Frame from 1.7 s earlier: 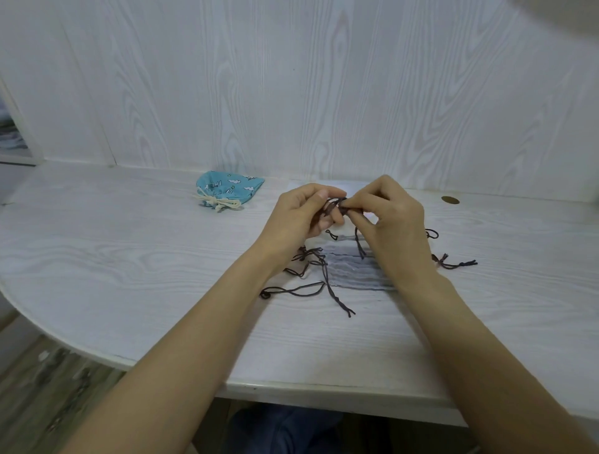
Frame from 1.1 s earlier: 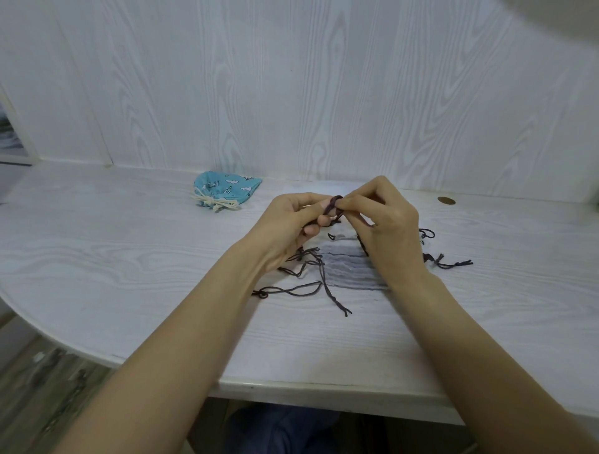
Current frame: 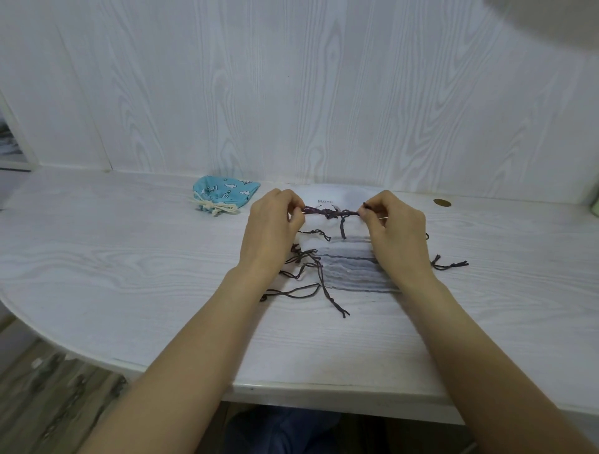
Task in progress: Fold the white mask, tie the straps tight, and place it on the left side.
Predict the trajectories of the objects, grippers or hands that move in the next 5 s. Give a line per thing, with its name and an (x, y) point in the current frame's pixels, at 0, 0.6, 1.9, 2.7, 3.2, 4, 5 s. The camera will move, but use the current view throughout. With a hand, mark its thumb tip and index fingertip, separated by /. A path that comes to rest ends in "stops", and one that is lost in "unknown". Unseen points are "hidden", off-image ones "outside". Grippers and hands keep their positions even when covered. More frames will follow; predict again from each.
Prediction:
white drawstring pouch with bear print: (329, 217) (329, 217) (327, 184) (217, 181) (230, 180) (234, 185) (234, 185)
white drawstring pouch with bear print: (343, 238) (343, 238) (343, 238) (343, 238) (343, 238) (353, 206) (333, 203)
left hand: (295, 205)/(302, 206) (282, 203)/(286, 205) (299, 170)/(298, 165) (194, 180)/(176, 168) (217, 174)/(210, 158) (327, 221)/(323, 226) (286, 199)/(286, 205)
right hand: (363, 206)/(361, 208) (367, 209)/(366, 211) (351, 177)/(358, 184) (252, 190)/(247, 167) (269, 174)/(274, 160) (377, 230)/(358, 221) (373, 199)/(378, 206)

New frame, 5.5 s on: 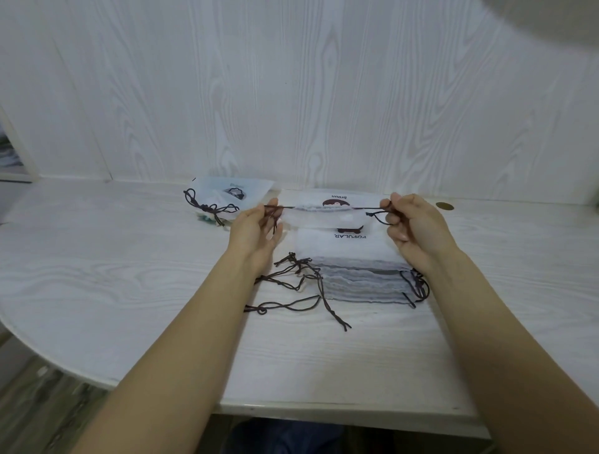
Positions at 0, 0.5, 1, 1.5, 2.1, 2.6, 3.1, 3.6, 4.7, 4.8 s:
white drawstring pouch with bear print: (329, 212) (332, 215) (336, 215) (333, 214) (335, 215) (338, 214) (348, 205) (332, 211) stops
left hand: (264, 205)/(271, 200) (298, 208)/(289, 214) (305, 215)/(276, 233) (274, 210)/(263, 232) (279, 204)/(268, 228) (311, 200)/(331, 210) (323, 197)/(337, 185) (317, 198)/(318, 168) (306, 228)/(331, 211) (303, 224)/(326, 209)
right hand: (392, 195)/(403, 203) (358, 224)/(372, 226) (359, 222)/(378, 228) (378, 215)/(389, 231) (379, 213)/(393, 229) (357, 204)/(363, 225) (326, 212)/(324, 217) (330, 217)/(336, 228) (347, 226)/(350, 234) (352, 222)/(355, 231)

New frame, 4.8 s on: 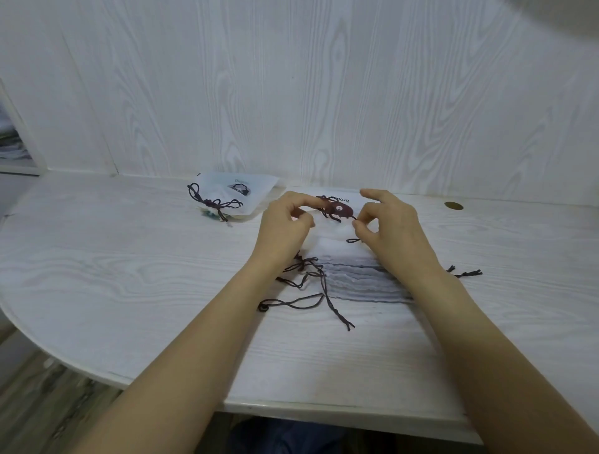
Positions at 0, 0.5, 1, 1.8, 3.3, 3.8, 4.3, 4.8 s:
white drawstring pouch with bear print: (338, 212) (339, 212) (336, 209) (341, 210) (344, 221) (347, 222) (339, 220) (338, 216)
left hand: (307, 221)/(331, 205) (319, 204)/(316, 211) (279, 185)/(280, 194) (266, 199)/(267, 207) (334, 204)/(349, 204) (338, 218)/(360, 201) (346, 226)/(345, 209) (335, 207)/(319, 188)
right hand: (358, 219)/(361, 229) (369, 216)/(371, 226) (368, 210)/(371, 223) (380, 205)/(380, 216) (354, 210)/(344, 199) (353, 212)/(345, 210) (341, 215)/(340, 224) (358, 199)/(351, 202)

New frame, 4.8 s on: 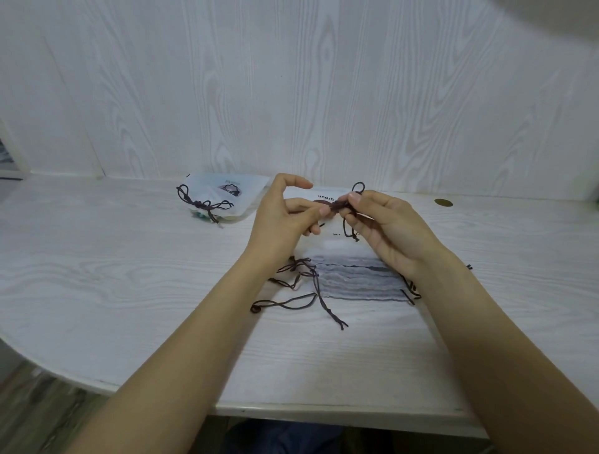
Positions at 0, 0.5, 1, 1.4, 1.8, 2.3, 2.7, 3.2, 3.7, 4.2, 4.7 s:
white drawstring pouch with bear print: (329, 215) (325, 222) (331, 223) (332, 227) (327, 224) (323, 224) (325, 222) (329, 222) (317, 182) (311, 171) (218, 172)
left hand: (326, 206)/(310, 188) (324, 204)/(305, 192) (318, 200)/(337, 199) (323, 209)/(330, 212) (297, 202)/(302, 205) (282, 208)/(281, 212) (276, 204)/(279, 206) (305, 199)/(303, 200) (313, 140)/(294, 162) (273, 160)/(295, 124) (182, 167)/(192, 138)
right hand: (349, 198)/(341, 201) (332, 214)/(330, 209) (344, 205)/(347, 208) (343, 204)/(344, 208) (339, 205)/(345, 209) (349, 204)/(354, 211) (355, 203)/(360, 211) (355, 198)/(359, 204) (339, 170)/(342, 171) (324, 188)/(337, 173) (247, 178)/(243, 150)

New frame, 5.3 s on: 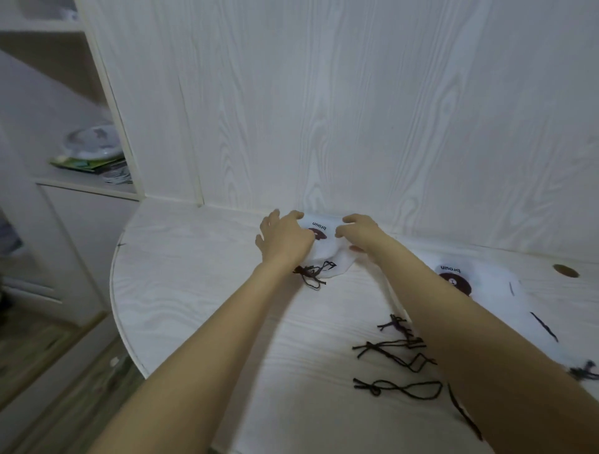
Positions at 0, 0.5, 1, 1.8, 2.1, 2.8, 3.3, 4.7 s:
white drawstring pouch with bear print: (470, 292) (473, 315) (477, 307) (473, 299) (469, 298) (473, 294) (468, 302) (471, 300)
left hand: (301, 233)/(299, 211) (458, 330)/(458, 324) (448, 283)/(425, 302) (416, 269)/(429, 282) (405, 270)/(415, 284) (391, 265)/(414, 271) (382, 262)/(402, 263) (426, 280)/(399, 302)
right hand: (337, 233)/(342, 218) (460, 304)/(447, 297) (509, 305)/(503, 295) (535, 300)/(531, 293) (541, 297)/(539, 304) (566, 293)/(585, 306) (555, 290)/(558, 299) (525, 303)/(531, 318)

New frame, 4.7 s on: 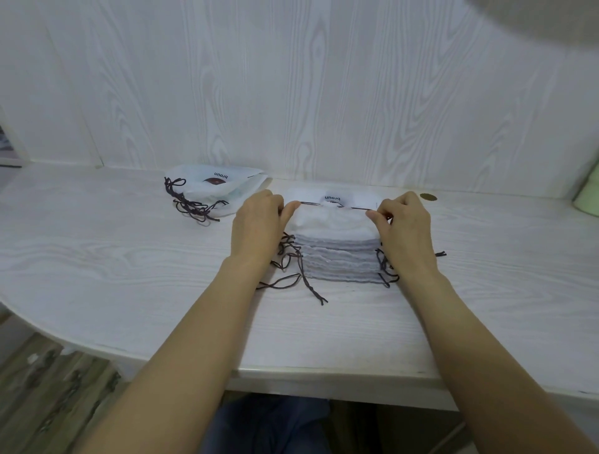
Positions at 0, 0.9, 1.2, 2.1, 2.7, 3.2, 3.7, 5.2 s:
white drawstring pouch with bear print: (332, 212) (331, 212) (327, 209) (324, 209) (329, 211) (322, 209) (319, 211) (327, 211)
left hand: (296, 199)/(275, 221) (305, 186)/(312, 214) (312, 189)/(326, 197) (301, 201)/(322, 189) (325, 207)/(328, 218) (312, 193)/(300, 205) (275, 175)/(268, 165) (291, 199)/(288, 207)
right hand: (372, 208)/(378, 221) (359, 190)/(356, 220) (336, 188)/(325, 203) (337, 205)/(337, 216) (330, 224)/(330, 235) (337, 217)/(341, 233) (353, 211)/(355, 227) (365, 205)/(366, 225)

